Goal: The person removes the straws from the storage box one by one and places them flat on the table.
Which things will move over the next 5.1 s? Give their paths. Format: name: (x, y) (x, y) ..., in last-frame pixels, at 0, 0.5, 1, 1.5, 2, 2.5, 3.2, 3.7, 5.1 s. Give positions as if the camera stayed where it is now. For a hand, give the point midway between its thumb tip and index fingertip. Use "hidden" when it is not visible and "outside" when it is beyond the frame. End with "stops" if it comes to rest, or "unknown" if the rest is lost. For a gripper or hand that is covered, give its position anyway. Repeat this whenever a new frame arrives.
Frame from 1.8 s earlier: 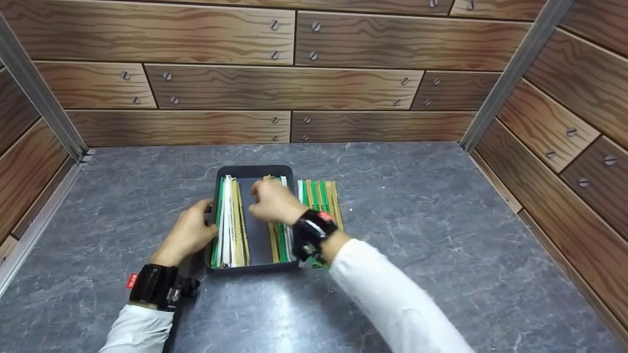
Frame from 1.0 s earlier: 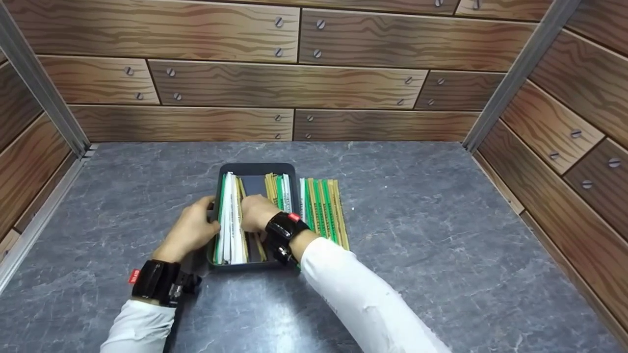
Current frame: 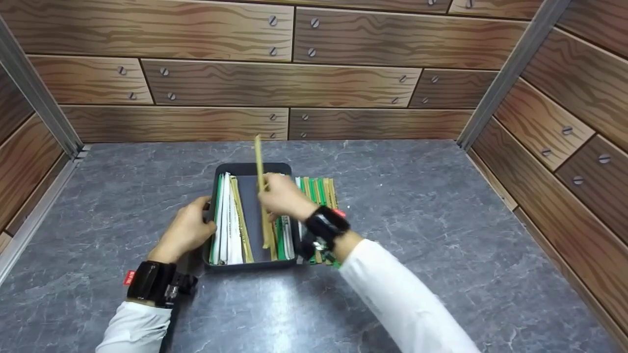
tan paper-wrapped straw: (262, 191) (331, 183) (350, 215) (350, 218) (346, 220) stops
tan paper-wrapped straw: (241, 220) (241, 220) (241, 220) (241, 220) (241, 220) (241, 220) (241, 220) (239, 219) (300, 183)
right hand: (271, 198) (335, 190) (356, 216) (356, 215) (352, 217) (354, 210) (270, 194) (255, 227) (308, 186)

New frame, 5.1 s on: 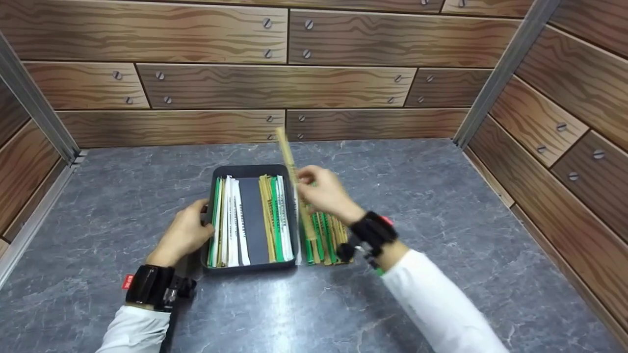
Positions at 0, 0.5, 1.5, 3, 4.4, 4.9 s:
tan paper-wrapped straw: (297, 184) (354, 204) (348, 220) stops
white paper-wrapped straw: (241, 222) (241, 222) (241, 222) (241, 222) (249, 196) (320, 177)
right hand: (305, 187) (360, 205) (357, 217) (261, 210) (263, 200) (327, 180)

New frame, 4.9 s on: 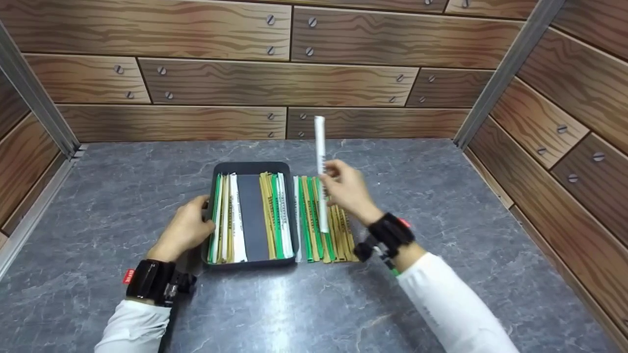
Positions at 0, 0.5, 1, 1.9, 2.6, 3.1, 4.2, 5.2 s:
white paper-wrapped straw: (322, 175) (357, 208) (356, 219) (353, 219) stops
white paper-wrapped straw: (238, 219) (238, 219) (238, 219) (238, 219) (238, 219) (238, 219) (250, 217) (329, 184)
right hand: (328, 178) (362, 205) (362, 214) (361, 214) (341, 187) (271, 192) (261, 223) (334, 186)

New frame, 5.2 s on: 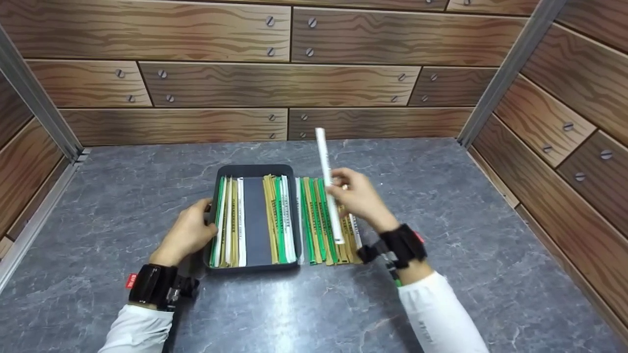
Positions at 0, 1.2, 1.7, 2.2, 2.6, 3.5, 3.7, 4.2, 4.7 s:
white paper-wrapped straw: (330, 186) (362, 219) stops
white paper-wrapped straw: (241, 222) (241, 222) (241, 222) (241, 222) (241, 222) (245, 222) (248, 220) (256, 206) (325, 172)
right hand: (336, 187) (371, 213) (369, 214) (358, 194) (292, 182) (247, 223) (253, 220) (269, 210) (334, 176)

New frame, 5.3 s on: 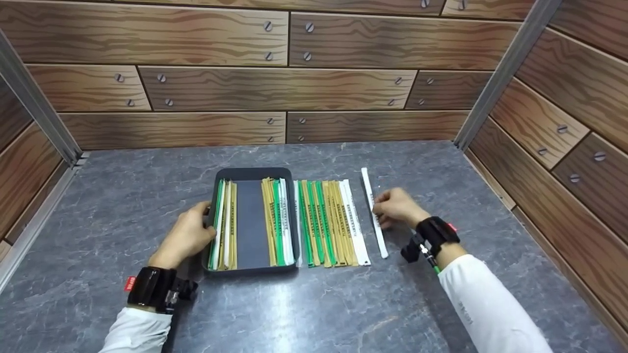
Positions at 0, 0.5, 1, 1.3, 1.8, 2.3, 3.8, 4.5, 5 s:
white paper-wrapped straw: (374, 213) (368, 220) (364, 223) (362, 224) (362, 224) (358, 234) stops
tan paper-wrapped straw: (234, 225) (234, 225) (234, 225) (234, 225) (234, 225) (234, 225) (242, 226) (261, 216) (304, 181)
right hand: (380, 213) (376, 217) (372, 217) (371, 218) (371, 217) (372, 207) (250, 229) (272, 216) (313, 183)

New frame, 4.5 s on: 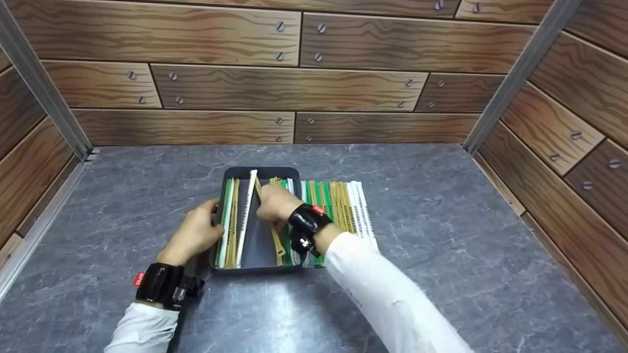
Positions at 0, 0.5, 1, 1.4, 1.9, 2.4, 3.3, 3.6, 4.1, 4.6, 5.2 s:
tan paper-wrapped straw: (269, 216) (313, 181) (382, 203) (381, 221) (378, 224) (375, 225) stops
white paper-wrapped straw: (245, 219) (245, 219) (245, 219) (245, 219) (245, 219) (245, 219) (245, 219) (245, 219) (251, 225) (259, 225) (266, 204)
right hand: (279, 216) (321, 183) (388, 204) (388, 220) (386, 219) (382, 219) (336, 179) (282, 202) (261, 229) (265, 226) (274, 206)

